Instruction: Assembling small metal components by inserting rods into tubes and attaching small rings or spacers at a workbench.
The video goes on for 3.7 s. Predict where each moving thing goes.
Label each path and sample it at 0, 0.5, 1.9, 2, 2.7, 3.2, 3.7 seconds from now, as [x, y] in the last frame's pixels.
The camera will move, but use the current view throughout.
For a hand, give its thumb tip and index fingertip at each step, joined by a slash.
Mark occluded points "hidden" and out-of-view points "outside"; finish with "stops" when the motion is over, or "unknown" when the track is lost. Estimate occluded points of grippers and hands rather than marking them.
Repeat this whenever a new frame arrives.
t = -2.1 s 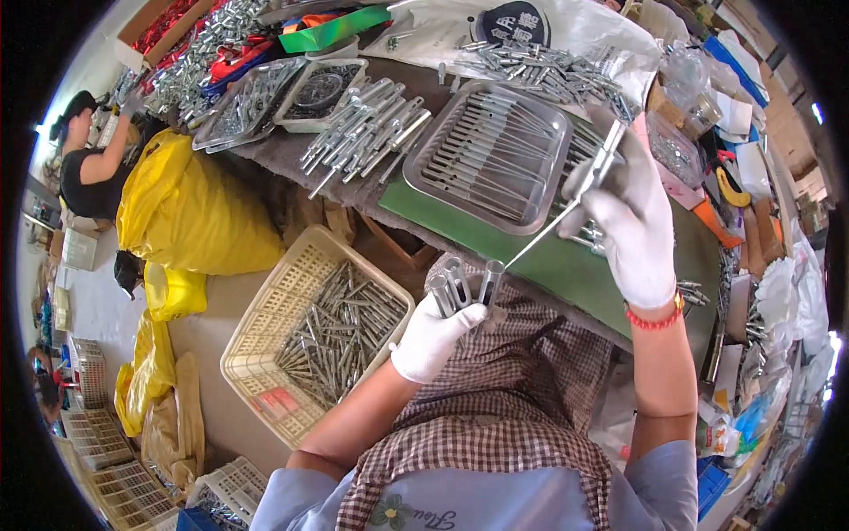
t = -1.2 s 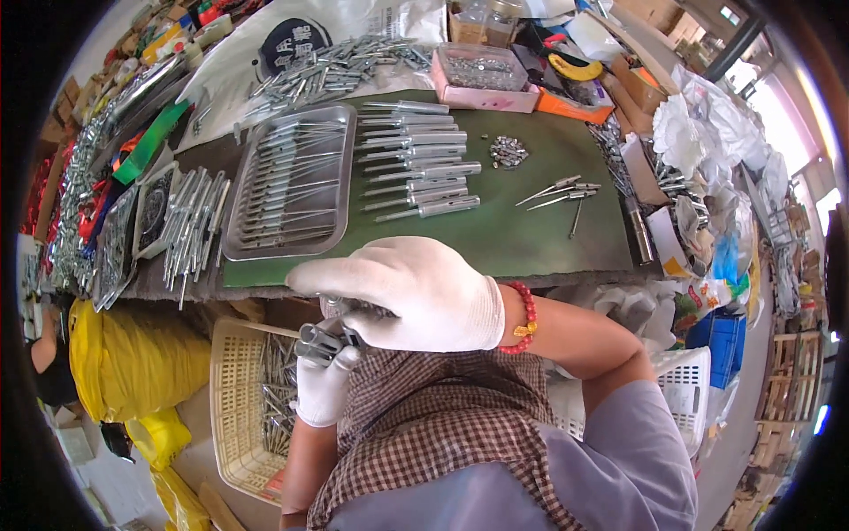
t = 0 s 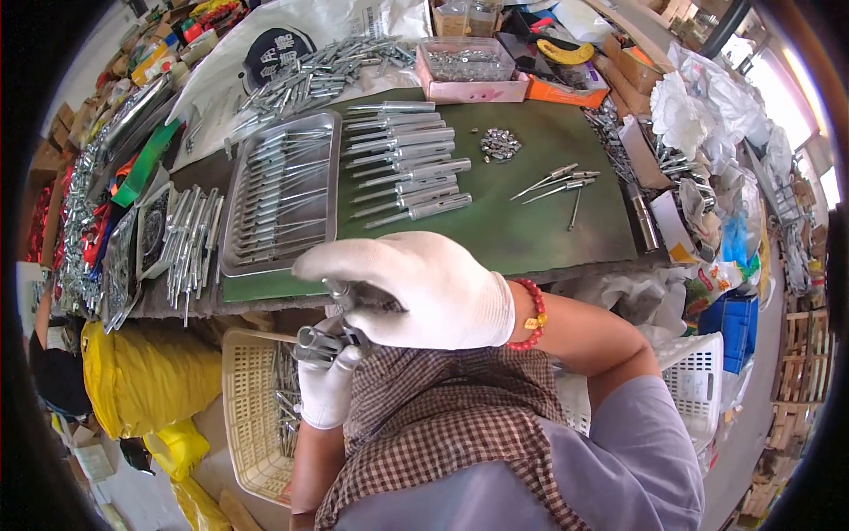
thin metal rod with cylindrical head: [342, 295] [370, 277] [435, 216] [412, 221] [452, 167] hidden hidden
silver tube with narrow stem: [353, 337] [374, 318] [365, 261] [353, 262] [412, 210] [412, 228] [391, 242]
silver tube with narrow stem: [321, 340] [348, 324] [319, 320] [319, 318] [314, 318] [300, 308] [302, 310]
silver tube with narrow stem: [313, 354] [336, 340] [316, 338] [315, 336] [311, 338] [295, 341] [293, 346]
left hand: [358, 351]/[348, 313] [375, 336]/[378, 305] [343, 327]/[337, 294] [342, 327]/[338, 295] [336, 330]/[335, 300] [309, 331]/[311, 293] [308, 334]/[312, 307]
right hand: [364, 310]/[310, 275] [387, 290]/[334, 243] [422, 247]/[412, 212] [420, 230]/[411, 200] [457, 144]/[451, 154] [420, 192]/[423, 173] [285, 148]/[287, 134]

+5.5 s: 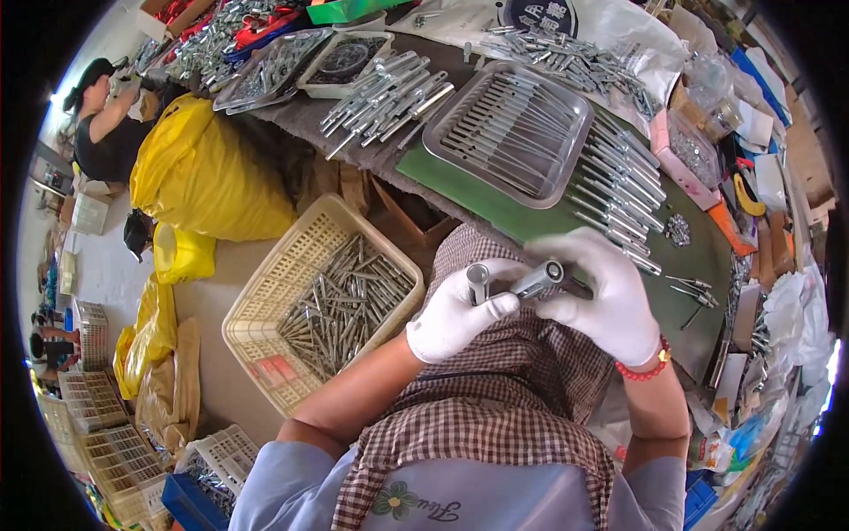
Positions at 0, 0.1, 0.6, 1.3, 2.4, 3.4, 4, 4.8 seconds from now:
silver tube with narrow stem: [531, 284] [545, 291] [571, 261] [574, 250] [624, 278] [617, 268] [560, 301] [582, 274]
silver tube with narrow stem: [478, 283] [477, 287] [464, 270] [461, 263] [466, 277] [471, 279] [524, 289] [551, 283]
thin metal rod with cylindrical head: [554, 271] [579, 281] [606, 233] [603, 213] [657, 269] [649, 253] [584, 299] [621, 309]
left hand: [517, 305]/[523, 274] [520, 305]/[529, 265] [504, 278]/[509, 238] [496, 267]/[507, 237] [499, 282]/[507, 256] [503, 285]/[511, 256] [545, 311]/[548, 287] [549, 275]/[573, 256]
right hand: [538, 308]/[540, 256] [555, 306]/[559, 265] [599, 244]/[596, 228] [613, 206]/[592, 205] [638, 281]/[649, 262] [668, 246]/[648, 238] [588, 305]/[571, 288] [649, 326]/[635, 312]

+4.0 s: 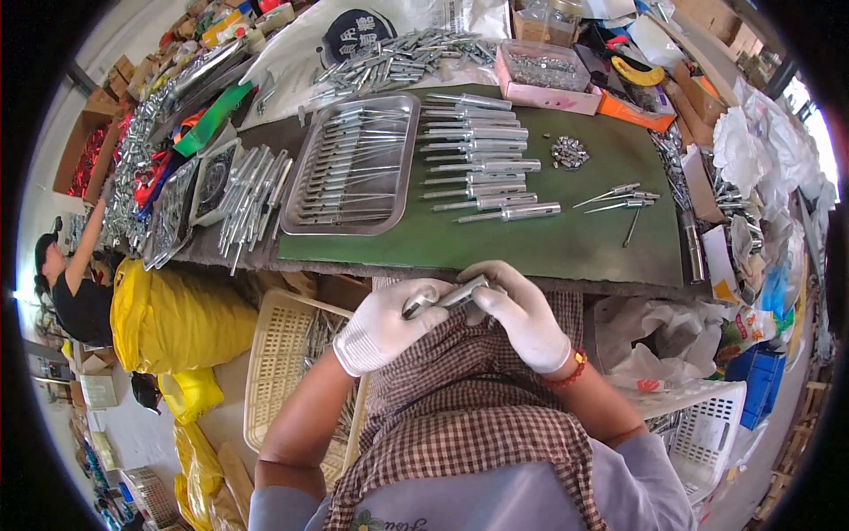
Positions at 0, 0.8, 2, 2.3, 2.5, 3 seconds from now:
silver tube with narrow stem: [456, 297] [462, 263] [418, 265] [396, 292] [386, 303] [371, 299]
silver tube with narrow stem: [418, 304] [433, 288] [389, 291] [372, 321] [363, 331] [353, 329]
thin metal rod with cylindrical head: [478, 284] [536, 268] [579, 216] hidden hidden hidden
left hand: [444, 315]/[445, 289] [429, 282]/[442, 252] [406, 282]/[426, 250] [386, 313]/[405, 286] [376, 322]/[395, 296] [364, 320]/[381, 295]
right hand: [479, 290]/[464, 279] [575, 269]/[558, 261] [567, 205]/[563, 190] [408, 133]/[409, 126] [375, 109]/[375, 106] [366, 116]/[363, 104]

